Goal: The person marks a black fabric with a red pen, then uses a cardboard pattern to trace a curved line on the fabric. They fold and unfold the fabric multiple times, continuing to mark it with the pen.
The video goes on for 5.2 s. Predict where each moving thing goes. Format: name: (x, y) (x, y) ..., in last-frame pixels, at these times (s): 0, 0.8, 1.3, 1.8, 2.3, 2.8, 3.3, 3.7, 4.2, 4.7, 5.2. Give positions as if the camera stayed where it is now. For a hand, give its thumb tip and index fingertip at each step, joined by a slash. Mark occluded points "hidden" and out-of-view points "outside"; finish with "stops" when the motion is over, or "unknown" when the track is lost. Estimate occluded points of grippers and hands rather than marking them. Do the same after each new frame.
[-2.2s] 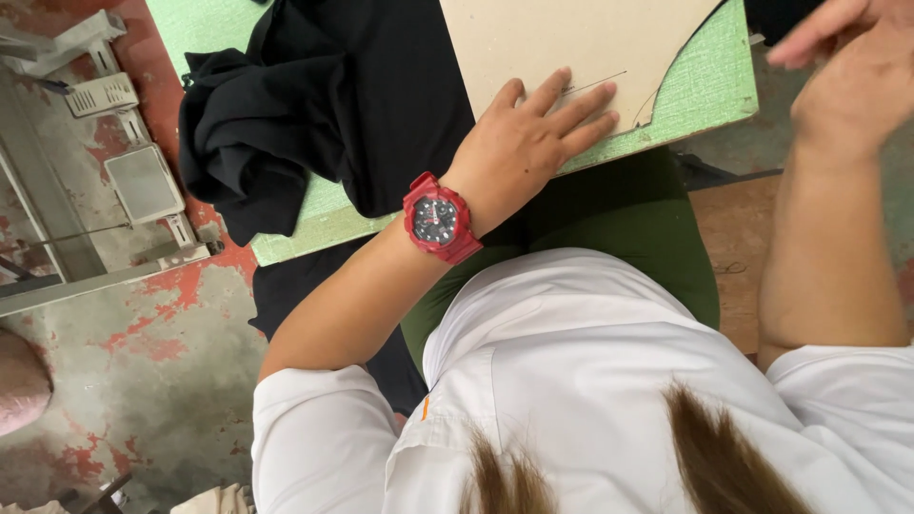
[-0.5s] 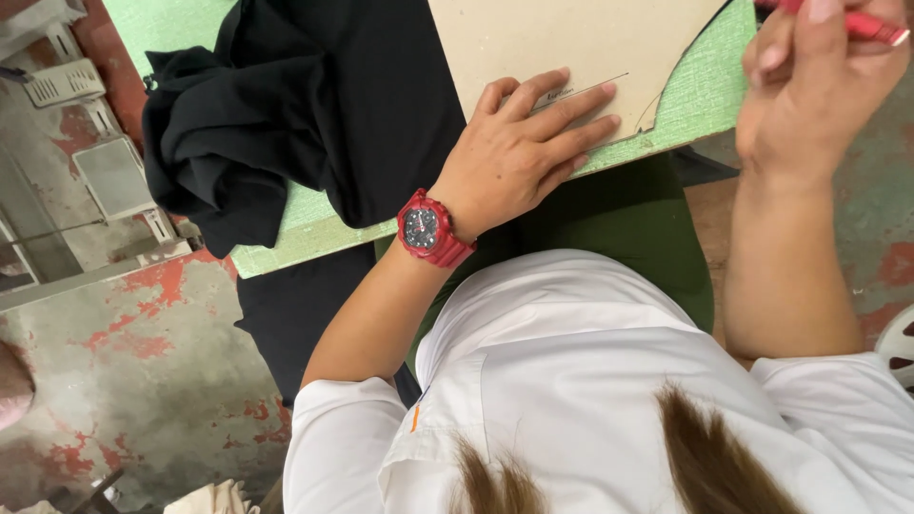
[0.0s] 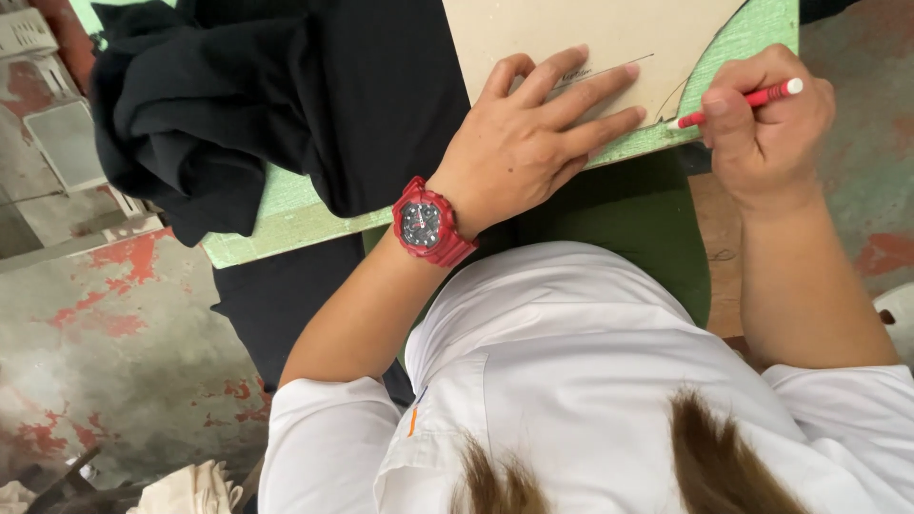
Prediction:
red marking pen: (743, 103) (760, 92) (748, 134) (741, 131) (737, 134) (829, 64) outside outside (563, 140) (555, 147) (552, 152)
cardboard pattern: (593, 29) (602, 40) (601, 50) (604, 54) (606, 57) (604, 8) outside (549, 25) (550, 21) (509, 52) (508, 60)
left hand: (600, 140)/(640, 110) (600, 136)/(642, 107) (598, 134)/(637, 107) (601, 136)/(637, 108) (604, 138)/(638, 108) (609, 141)/(646, 108) (603, 146)/(639, 116) (488, 151)/(495, 128) (485, 160)/(480, 141) (476, 155)/(464, 146) (477, 155)/(456, 145)
right hand: (717, 86)/(718, 100) (726, 73)/(733, 87) (686, 114)/(720, 128) (681, 118)/(709, 126) (686, 122)/(709, 127) (749, 61)/(792, 58) outside outside (510, 123)/(557, 141) (509, 123)/(566, 149) (507, 126)/(565, 154)

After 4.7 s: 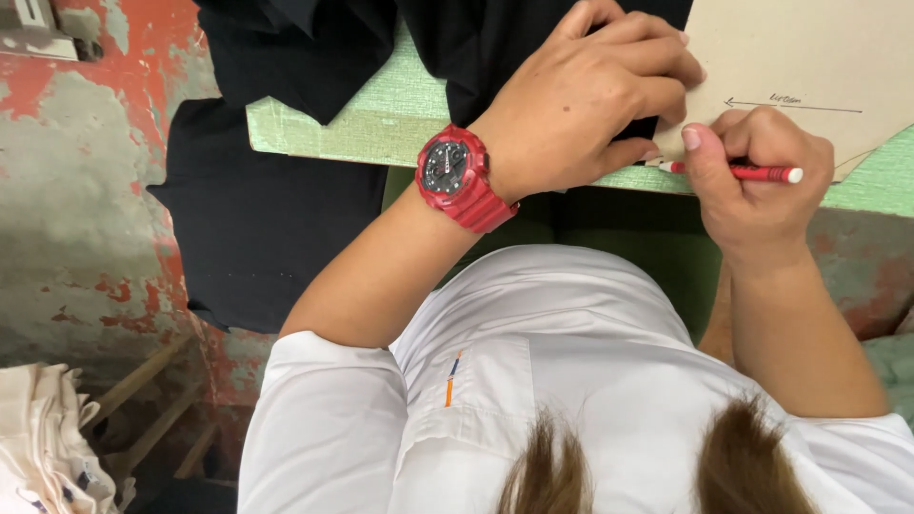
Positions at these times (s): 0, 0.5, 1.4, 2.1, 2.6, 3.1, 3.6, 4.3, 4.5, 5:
red marking pen: (737, 171) (728, 174) outside hidden hidden hidden hidden hidden hidden hidden
cardboard pattern: (793, 50) (786, 59) (874, 22) (904, 38) (898, 9) outside (886, 4) outside outside outside
gray thread spool: hidden hidden hidden hidden (858, 188) (739, 172) (784, 189) (750, 184) (720, 187) (813, 142)
left hand: (655, 145)/(657, 131) (653, 145)/(648, 126) (687, 159)/(701, 136) (684, 161)/(727, 117) (660, 157)/(696, 114) (659, 109)/(681, 114) (671, 111)/(689, 115) (669, 112)/(690, 114) stops
right hand: (692, 124)/(749, 178) (689, 126)/(747, 182) outside unknown

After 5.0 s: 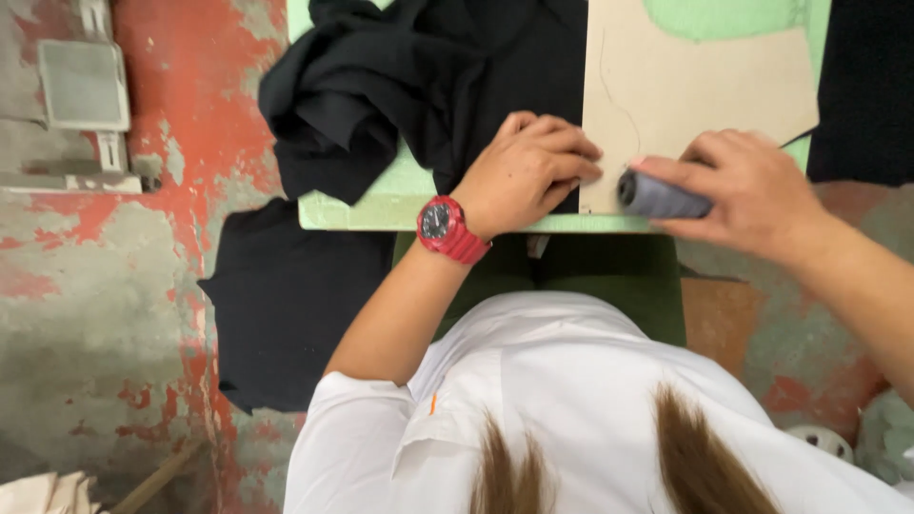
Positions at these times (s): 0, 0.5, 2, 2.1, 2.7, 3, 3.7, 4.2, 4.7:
red marking pen: hidden outside hidden hidden (760, 43) (778, 45) (678, 46) (757, 14) (653, 68)
black fabric piece: (436, 89) (436, 89) (569, 112) (570, 117) (557, 119) (565, 112) (556, 132) (582, 149) (510, 156)
cardboard pattern: (688, 97) (658, 114) hidden hidden hidden hidden outside stops
gray thread spool: (667, 191) hidden outside stops
left hand: (579, 180)/(597, 181) (584, 179)/(594, 171) (567, 3)/(566, 4) outside/(572, 3) (576, 24)/(561, 14) outside outside (633, 43)/(647, 26) (529, 32)/(519, 10)

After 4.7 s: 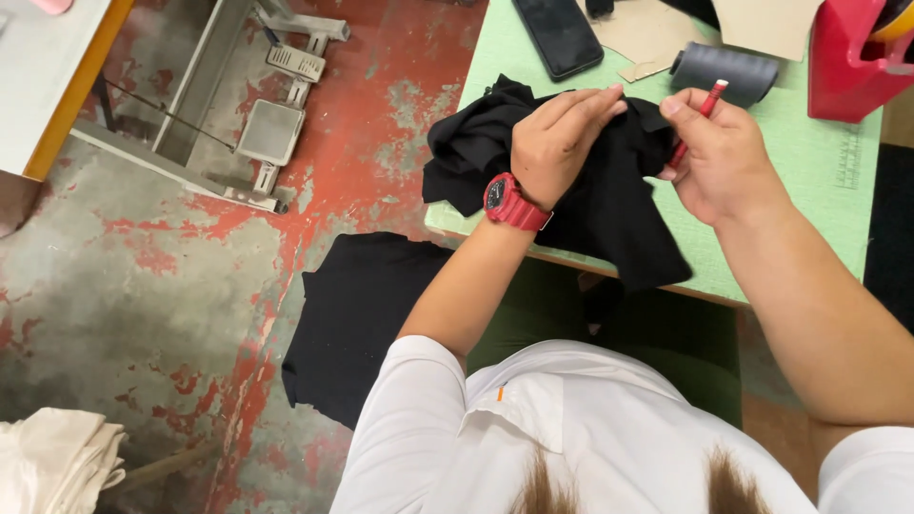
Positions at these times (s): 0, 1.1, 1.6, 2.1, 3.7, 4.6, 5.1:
red marking pen: (695, 124) (645, 113) (726, 101) (891, 234) outside hidden hidden
black fabric piece: (593, 186) (551, 191) (590, 132) (640, 237) (356, 224) (561, 442) (666, 257)
left hand: (621, 107)/(618, 89) (566, 119)/(569, 98) (420, 90)/(411, 85) (521, 309)/(523, 312) outside (119, 260)/(125, 186) unknown
right hand: (665, 100)/(667, 117) (617, 87)/(626, 103) (708, 68)/(667, 106) (867, 223)/(876, 223) outside unknown

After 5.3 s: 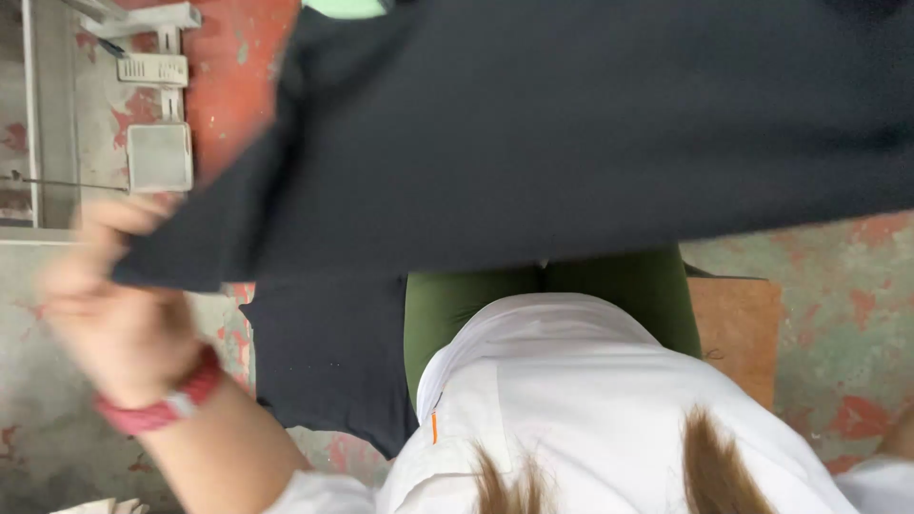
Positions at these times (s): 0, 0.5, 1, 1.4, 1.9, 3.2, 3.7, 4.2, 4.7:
red marking pen: hidden (873, 327) (839, 170) (764, 185) outside outside (585, 10) (568, 38) (560, 46)
black fabric piece: (571, 136) (556, 207) (557, 136) (544, 140) (552, 147) (547, 131) stops
left hand: (153, 253)/(152, 258) (308, 338)/(298, 355) (361, 186)/(362, 157) (396, 211)/(368, 165) (534, 200)/(513, 127) (531, 121)/(498, 35) (534, 129)/(507, 45) (518, 104)/(501, 46) (520, 103)/(501, 46)

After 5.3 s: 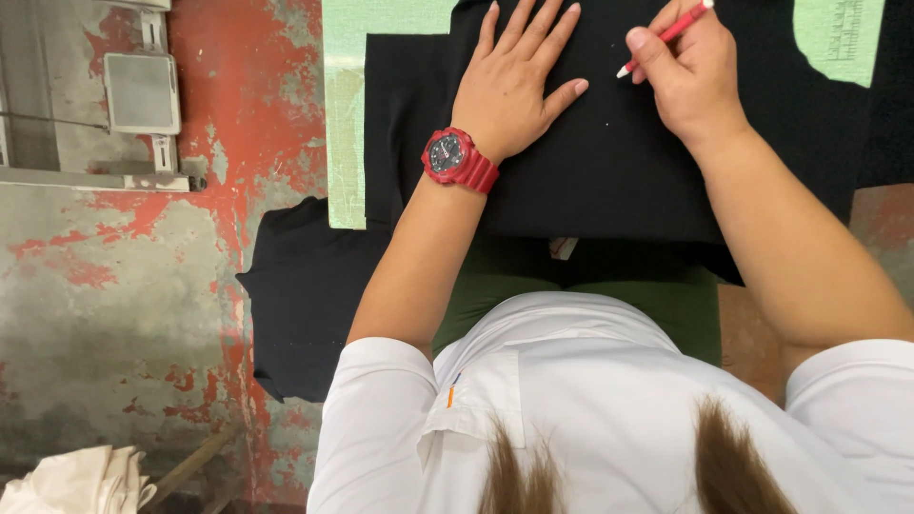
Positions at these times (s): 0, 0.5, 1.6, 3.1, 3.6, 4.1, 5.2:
red marking pen: (667, 36) (642, 56) hidden (238, 186) (256, 200) hidden (571, 252)
black fabric piece: (611, 126) (611, 126) (611, 126) (189, 441) (275, 363) (161, 432) (328, 400)
left hand: (589, 79)/(576, 5) (588, 77)/(573, 11) (447, 54)/outside outside (236, 480)/(226, 480) outside (415, 358)/(414, 344)
right hand: (632, 31)/(646, 50) (604, 57)/(631, 65) (877, 95)/(894, 89) (228, 199)/(207, 187) (285, 216)/(279, 210) (193, 218)/(203, 216) (561, 285)/(557, 277)

